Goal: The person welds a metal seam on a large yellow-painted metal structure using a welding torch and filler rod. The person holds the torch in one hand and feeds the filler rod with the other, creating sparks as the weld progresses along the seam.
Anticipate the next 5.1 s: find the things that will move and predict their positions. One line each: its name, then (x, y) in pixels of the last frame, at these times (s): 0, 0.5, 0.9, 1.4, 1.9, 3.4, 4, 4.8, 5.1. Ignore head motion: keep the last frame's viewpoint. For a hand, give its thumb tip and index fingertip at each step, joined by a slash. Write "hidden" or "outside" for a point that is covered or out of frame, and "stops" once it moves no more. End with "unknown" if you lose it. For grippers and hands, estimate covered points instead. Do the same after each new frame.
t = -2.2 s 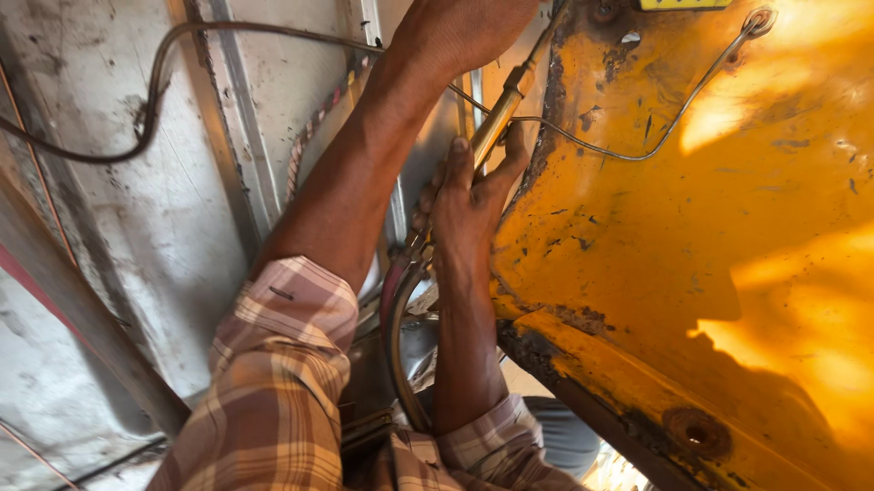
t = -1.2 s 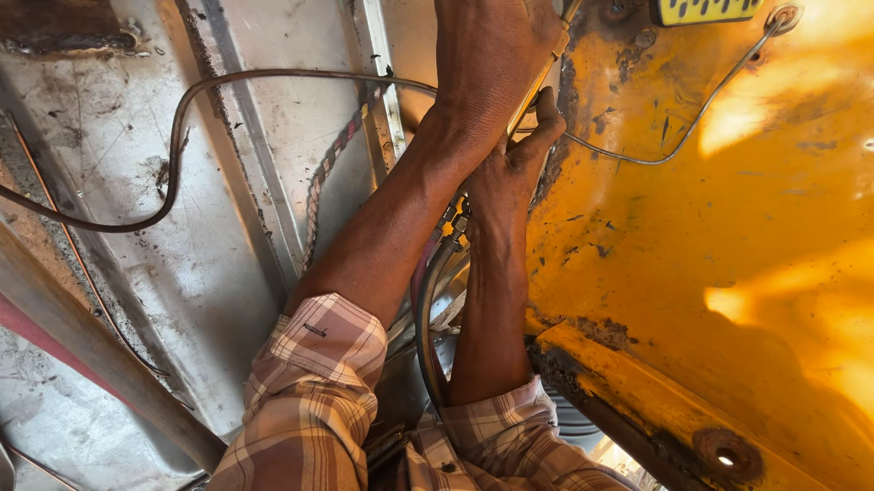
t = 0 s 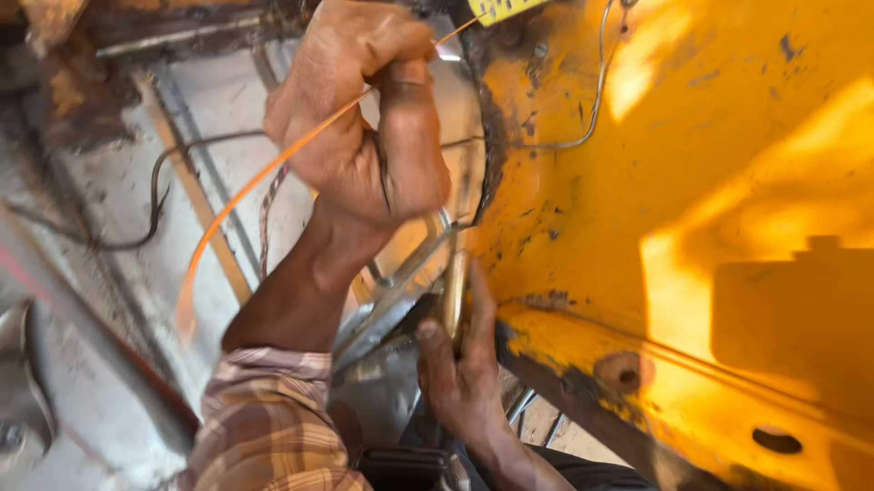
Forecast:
brass gas welding torch with hoses: (455, 289) outside outside outside outside outside outside outside outside
thin copper filler rod: (294, 147) outside outside outside outside outside outside outside outside
left hand: (387, 48)/(407, 50) outside outside outside outside outside outside outside outside
right hand: (430, 324)/(477, 266) outside outside outside outside outside outside outside outside

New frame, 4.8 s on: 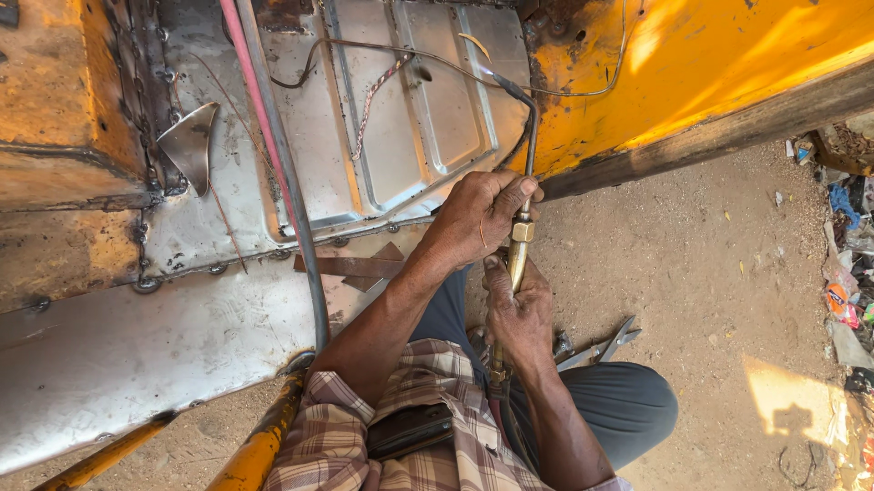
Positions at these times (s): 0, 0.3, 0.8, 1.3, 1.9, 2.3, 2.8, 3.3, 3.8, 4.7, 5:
brass gas welding torch with hoses: (518, 259) (516, 264) (516, 264) (525, 270) (543, 267) (546, 273) (545, 271) (543, 280) (525, 189) (494, 59) (493, 48)
thin copper filler rod: (482, 232) (481, 236) (483, 237) (487, 247) (513, 251) (514, 257) (514, 256) (511, 235) (460, 126) (421, 20) (438, 15)
left hand: (534, 184)/(534, 207) (533, 187)/(533, 209) (534, 188)/(535, 213) (538, 192)/(538, 218) (566, 201)/(542, 226) (572, 206)/(545, 232) (575, 206)/(557, 221) (548, 192)/(540, 222) (495, 111)/(497, 118) (458, 6)/(454, 6) (457, 4)/(456, 3)
right hand: (492, 262)/(491, 278) (490, 266)/(488, 269) (491, 265)/(490, 287) (496, 270)/(494, 290) (517, 270)/(516, 278) (518, 273)/(517, 286) (519, 274)/(523, 271) (553, 319)/(535, 263) (517, 213)/(532, 184) (484, 62)/(503, 67) (482, 53)/(503, 59)

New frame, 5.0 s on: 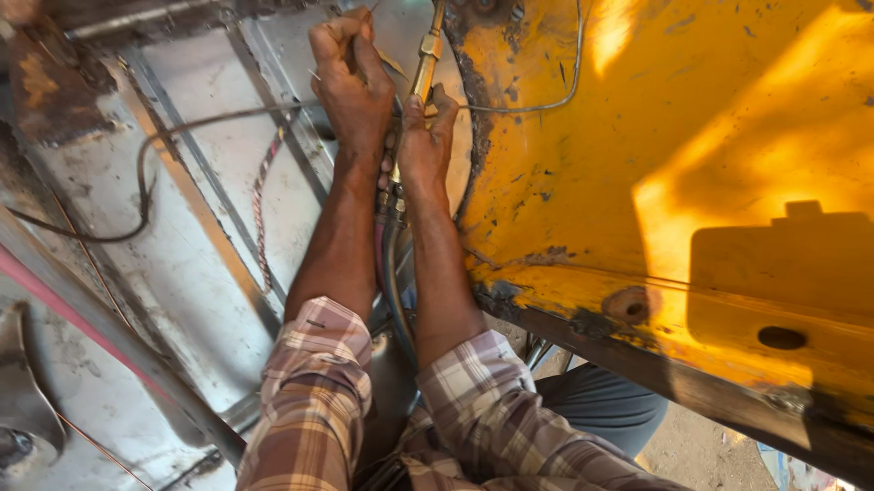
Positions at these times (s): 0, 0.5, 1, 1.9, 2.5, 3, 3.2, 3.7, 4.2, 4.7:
brass gas welding torch with hoses: (423, 76) (421, 73) (428, 74) (455, 80) (429, 76) (388, 109) (409, 104) (437, 83) stops
thin copper filler rod: (335, 52) (333, 48) (352, 43) (372, 51) (350, 44) (353, 47) (355, 49) (359, 52) stops
left hand: (359, 28)/(358, 29) (359, 25)/(357, 25) (366, 25)/(364, 27) (377, 36)/(378, 30) (367, 31)/(361, 33) (386, 65)/(383, 67) (365, 43)/(363, 43) (375, 34)/(371, 37) (372, 35)/(370, 32) (375, 36)/(373, 30)
right hand: (413, 95)/(436, 82) (409, 90)/(434, 82) (413, 94)/(439, 89) (423, 97)/(455, 88) (410, 101)/(441, 96) (376, 140)/(417, 116) (415, 116)/(458, 100) (412, 104)/(452, 95) stops

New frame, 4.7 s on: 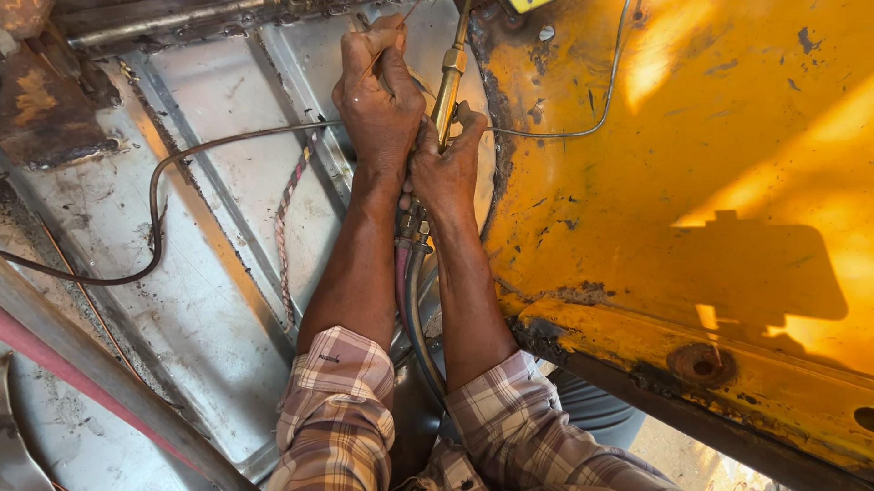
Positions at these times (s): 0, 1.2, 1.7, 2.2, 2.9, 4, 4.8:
thin copper filler rod: (377, 59) (370, 58) (370, 58) (363, 62) stops

